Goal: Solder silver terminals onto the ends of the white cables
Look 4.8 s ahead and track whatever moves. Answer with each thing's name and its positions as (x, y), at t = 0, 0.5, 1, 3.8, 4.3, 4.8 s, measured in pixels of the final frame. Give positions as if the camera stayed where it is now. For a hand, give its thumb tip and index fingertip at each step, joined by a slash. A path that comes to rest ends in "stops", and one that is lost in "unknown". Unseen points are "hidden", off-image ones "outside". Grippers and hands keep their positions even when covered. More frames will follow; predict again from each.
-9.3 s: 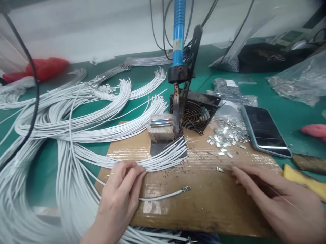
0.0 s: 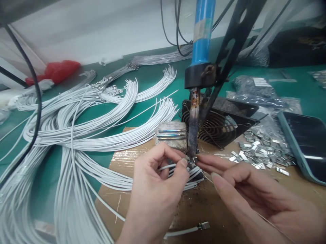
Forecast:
white cable with silver terminal: (181, 232) (181, 232) (181, 232) (181, 232) (162, 243) hidden
white cable: (167, 167) (167, 167) (167, 168) (168, 212) (170, 237) hidden
silver terminal: (193, 161) (193, 161) (194, 162) (200, 205) (208, 234) hidden
thin solder wire: (255, 212) (254, 211) hidden hidden outside outside
left hand: (187, 160)/(186, 168) (186, 159)/(185, 169) (187, 162)/(185, 172) (194, 207)/(192, 222) (193, 235)/outside (155, 218)/(161, 195)

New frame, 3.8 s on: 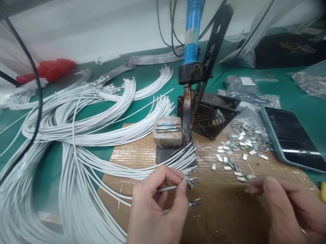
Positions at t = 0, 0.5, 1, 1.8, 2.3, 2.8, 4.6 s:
white cable with silver terminal: (120, 199) (161, 215) hidden hidden hidden hidden hidden
white cable: (166, 189) (168, 211) hidden hidden hidden hidden hidden
white cable: hidden hidden (151, 181) (168, 202) (174, 208) stops
silver terminal: (193, 182) (199, 206) hidden hidden hidden hidden hidden
thin solder wire: hidden (281, 229) (283, 231) (223, 224) (237, 213) (253, 202) (240, 221)
left hand: (187, 184)/(186, 194) (187, 208)/(183, 217) (155, 200)/(160, 180) (161, 199)/(160, 200) (175, 212)/(176, 196) (193, 197)/(194, 211) (199, 204)/(187, 214)
right hand: (255, 182)/(252, 182) (243, 180)/(222, 177) (244, 183)/(223, 182) (181, 198)/(191, 226) unknown

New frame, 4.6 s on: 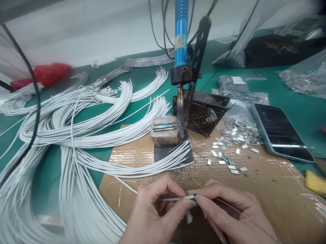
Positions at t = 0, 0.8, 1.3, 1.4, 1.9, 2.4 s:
white cable: (172, 199) (170, 203) (162, 196) (163, 196) (165, 196) (164, 190)
thin solder wire: (232, 207) (231, 206) (232, 205) (232, 205) (243, 208) (251, 211)
left hand: (194, 195)/(184, 205) (188, 189)/(183, 206) (187, 181)/(179, 187) (187, 181)/(181, 188) (190, 185)/(183, 191) (189, 176)/(183, 182)

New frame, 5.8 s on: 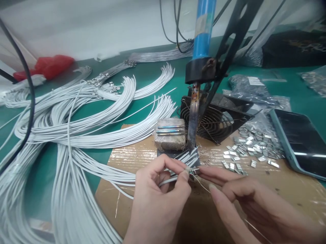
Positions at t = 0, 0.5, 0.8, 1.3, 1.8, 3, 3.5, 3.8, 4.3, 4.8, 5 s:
white cable: (168, 180) (167, 170) (167, 168) (167, 163) stops
silver terminal: (196, 171) (192, 158) (192, 155) (193, 152) stops
left hand: (191, 173)/(187, 179) (188, 159)/(184, 165) (191, 157)/(185, 162) (190, 153)/(187, 157) (189, 153)/(186, 158) (189, 154)/(186, 159) stops

